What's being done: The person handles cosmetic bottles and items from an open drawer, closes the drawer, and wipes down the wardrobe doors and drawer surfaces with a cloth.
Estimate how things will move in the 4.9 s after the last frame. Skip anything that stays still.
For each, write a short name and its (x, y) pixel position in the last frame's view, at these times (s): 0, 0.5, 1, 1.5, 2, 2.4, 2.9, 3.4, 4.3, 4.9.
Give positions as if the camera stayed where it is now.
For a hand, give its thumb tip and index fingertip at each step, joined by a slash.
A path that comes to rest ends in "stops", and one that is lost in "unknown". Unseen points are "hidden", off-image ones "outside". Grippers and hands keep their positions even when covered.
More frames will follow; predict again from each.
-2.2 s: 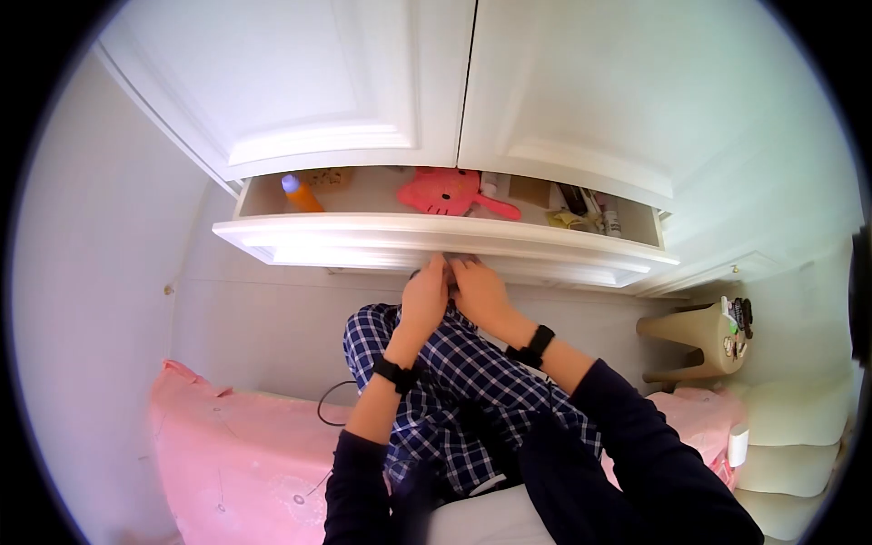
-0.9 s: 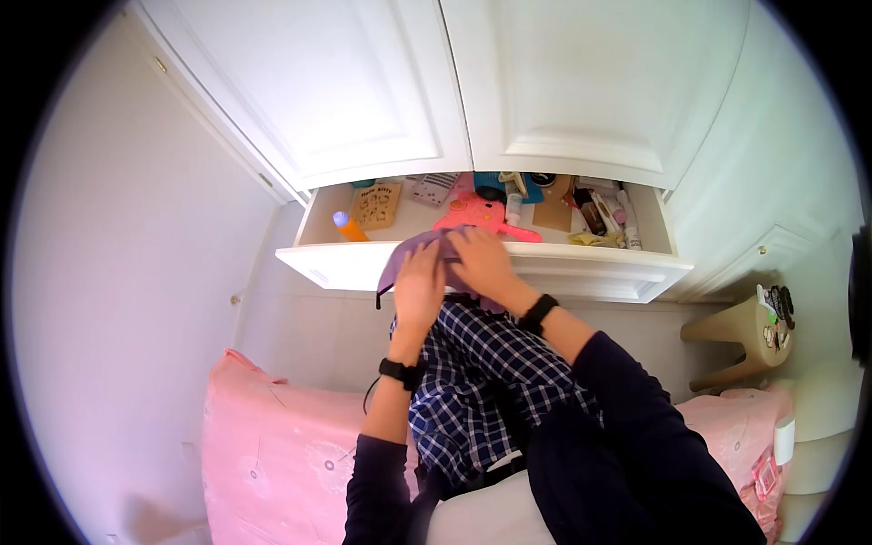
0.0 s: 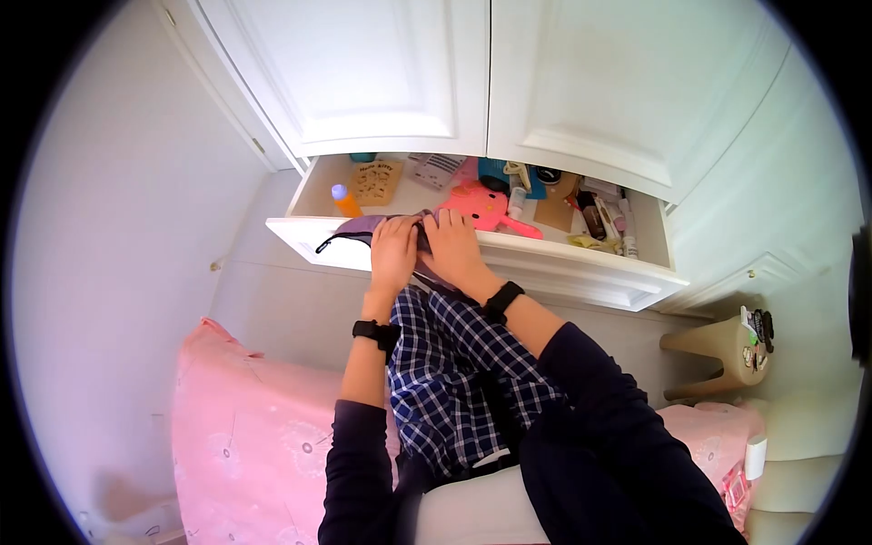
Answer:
purple and gray cleaning cloth: (402, 234) (507, 253) (492, 248) (486, 249) (502, 291) (375, 282) (527, 301) (415, 286) (420, 276) (423, 259)
left hand: (414, 230)/(417, 218) (543, 262)/(536, 240) (517, 248)/(517, 230) (516, 257)/(518, 243) (509, 287)/(514, 271) (382, 272)/(382, 262) (553, 297)/(553, 286) (406, 268)/(405, 262) (450, 273)/(438, 265) (448, 266)/(431, 232)
right hand: (422, 248)/(430, 225) (550, 267)/(554, 235) (539, 260)/(537, 235) (535, 252)/(533, 240) (529, 298)/(533, 271) (404, 279)/(406, 267) (563, 321)/(575, 291) (436, 322)/(435, 277) (553, 158)/(565, 150) (541, 187)/(548, 183)

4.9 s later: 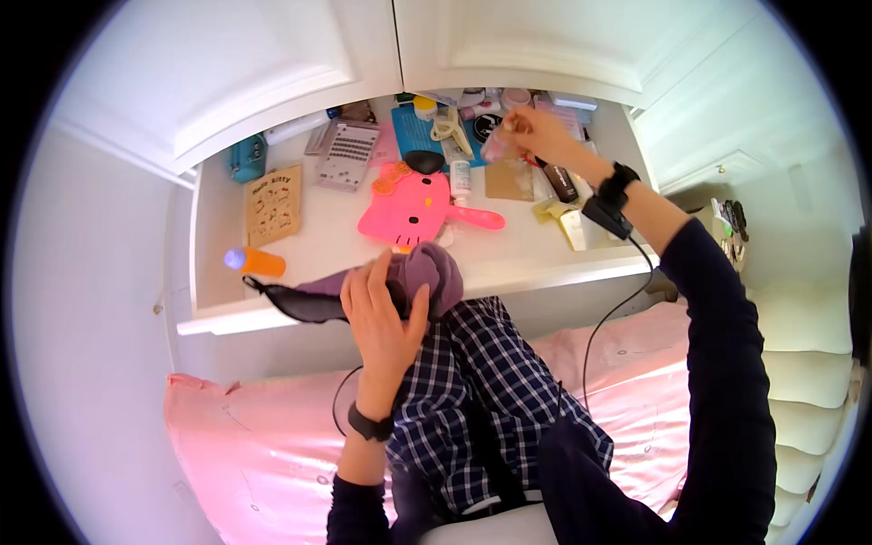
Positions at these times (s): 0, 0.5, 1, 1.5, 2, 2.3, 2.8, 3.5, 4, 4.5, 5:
clear pink bottle with gold cap: (501, 140) (574, 468) outside (545, 533) (532, 533) (534, 521) (543, 515) (536, 521) (536, 522) (528, 537) (547, 508)
left hand: (423, 286)/(389, 252) (575, 478)/(571, 426) outside/(560, 529) (557, 537)/(546, 513) (545, 536)/(535, 512) (546, 532)/(537, 509) (554, 531)/(542, 511) (550, 534)/(538, 515) (551, 535)/(538, 518) (560, 532)/(539, 505) (548, 488)/(551, 499)
right hand: (501, 138)/(508, 130) (606, 518)/(612, 467) outside outside/(569, 519) outside/(556, 520) (570, 535)/(566, 501) (563, 522)/(557, 486) (556, 532)/(555, 494) (553, 532)/(555, 498) outside/(543, 509) (546, 517)/(598, 497)

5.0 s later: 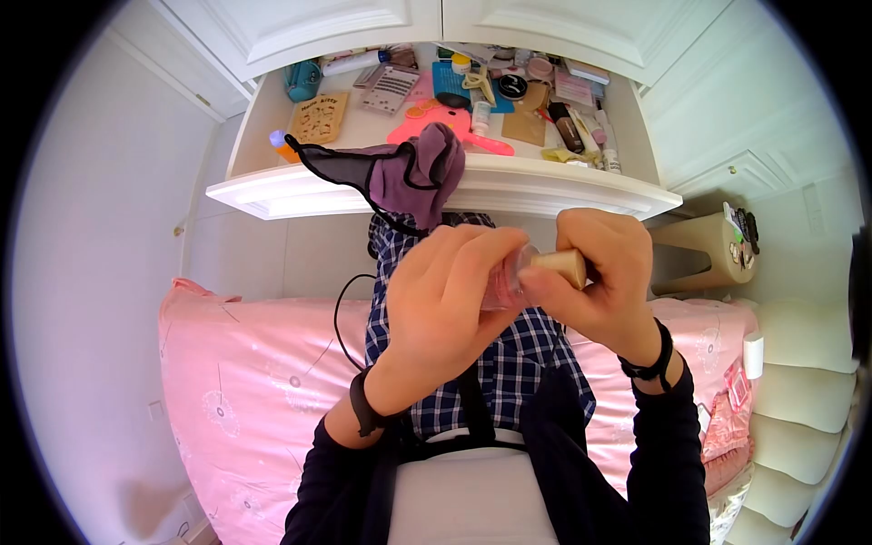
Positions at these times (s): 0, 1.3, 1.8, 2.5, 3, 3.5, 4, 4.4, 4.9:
clear pink bottle with gold cap: (515, 278) (531, 297) (535, 303) (524, 282) (533, 271) (538, 108) (526, 67) hidden hidden
left hand: (519, 286)/(516, 236) (489, 207)/(574, 291) (491, 209)/(573, 297) (486, 215)/(552, 279) (515, 231)/(546, 265) (420, 150)/(410, 140) (425, 153)/(411, 154) stops
right hand: (512, 276)/(574, 269) (504, 214)/(527, 251) (518, 219)/(527, 247) (514, 206)/(549, 241) (529, 242)/(575, 249) (554, 84)/(559, 109) (535, 59)/(535, 66) (524, 62)/(528, 61) (501, 72)/(504, 66)

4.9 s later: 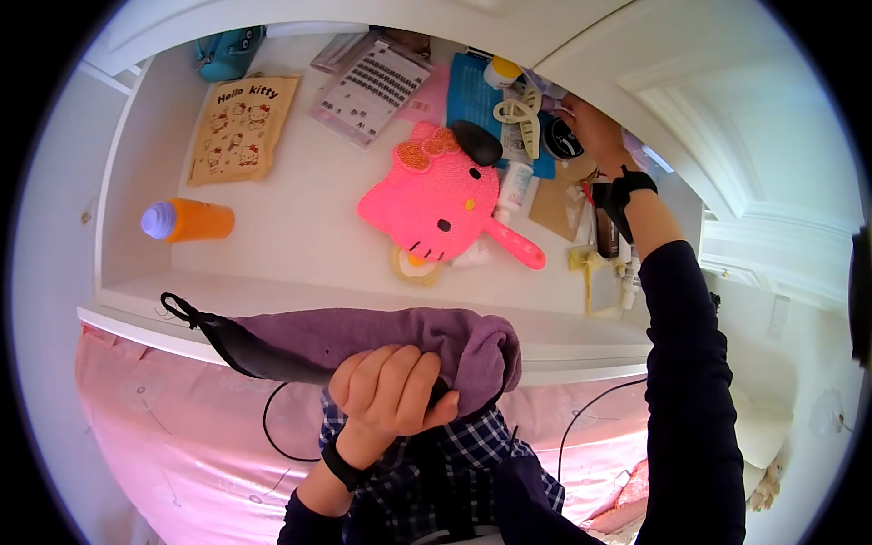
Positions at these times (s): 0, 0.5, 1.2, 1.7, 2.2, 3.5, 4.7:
purple and gray cleaning cloth: (381, 349) (376, 350) (405, 367) (405, 367) (405, 367) (405, 367) (405, 354)
white bottle with pink cap and label: hidden hidden outside outside outside outside (686, 400)
left hand: (457, 385)/(427, 356) (453, 381)/(425, 351) outside outside outside outside (501, 457)/(492, 441)
right hand: (559, 109)/(565, 100) (543, 105)/(548, 96) outside outside outside outside (678, 413)/(682, 369)

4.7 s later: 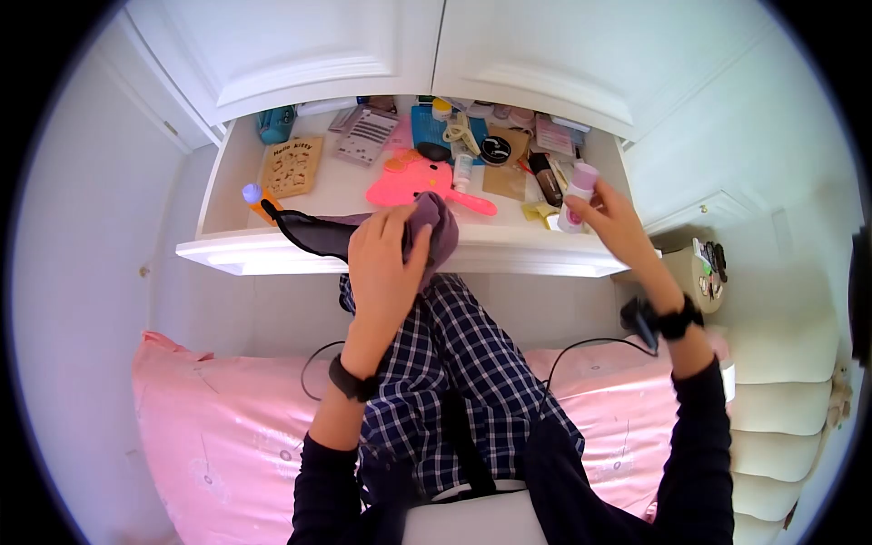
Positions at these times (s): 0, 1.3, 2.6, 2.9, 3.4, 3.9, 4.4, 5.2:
purple and gray cleaning cloth: (388, 234) (392, 238) (459, 232) (543, 247) (467, 354) (535, 319) (531, 358) (619, 256)
white bottle with pink cap and label: (578, 199) (527, 185) stops
left hand: (430, 235)/(415, 214) (425, 236)/(411, 220) (504, 252)/(502, 242) (570, 270)/(580, 257) (532, 323)/(515, 318) (555, 317)/(548, 297) (565, 317)/(600, 289) (600, 356)/outside
right hand: (567, 201)/(568, 188) (514, 280)/(507, 254) (561, 351)/(562, 319) (607, 302)/(629, 255) (516, 347)/(532, 308) (563, 410)/(501, 371) (668, 349)/(639, 284) (676, 229)/(650, 205)

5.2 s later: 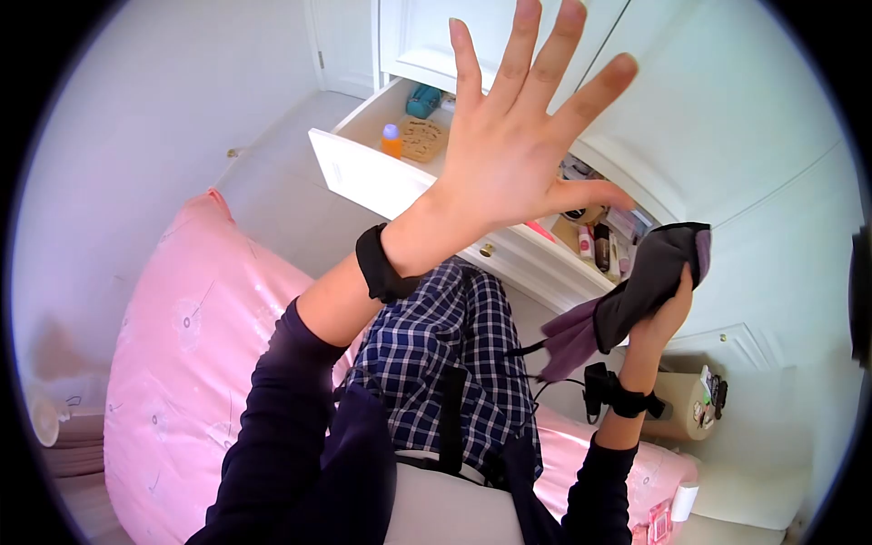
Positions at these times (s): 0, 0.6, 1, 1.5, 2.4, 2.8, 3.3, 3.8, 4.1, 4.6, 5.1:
white wardrobe drawer: (497, 211) (497, 211) (497, 211) (513, 213) (528, 190) (532, 173) (532, 173) (532, 173) (532, 173) hidden hidden
purple and gray cleaning cloth: (640, 289) (570, 286) (556, 279) (515, 209) (544, 178) (544, 259) (611, 390) (614, 233) (757, 112) (828, 238) (829, 194)
left hand: (621, 197)/(612, 58) (545, 250)/(541, 246) (585, 265)/(602, 201) (542, 259)/(555, 216) (548, 231)/(556, 201) (546, 251)/(555, 235) (576, 402)/(609, 372) (620, 202)/(616, 200) (740, 147)/(730, 91) (768, 223)/(767, 216) (818, 189)/(812, 177)
right hand: (686, 264)/(673, 249) (592, 277)/(602, 263) (518, 226)/(524, 214) (516, 232)/(525, 209) (535, 204)/(541, 185) (555, 273)/(557, 258) (622, 379)/(621, 365) (606, 253)/(605, 263) (783, 83)/(774, 116) unknown

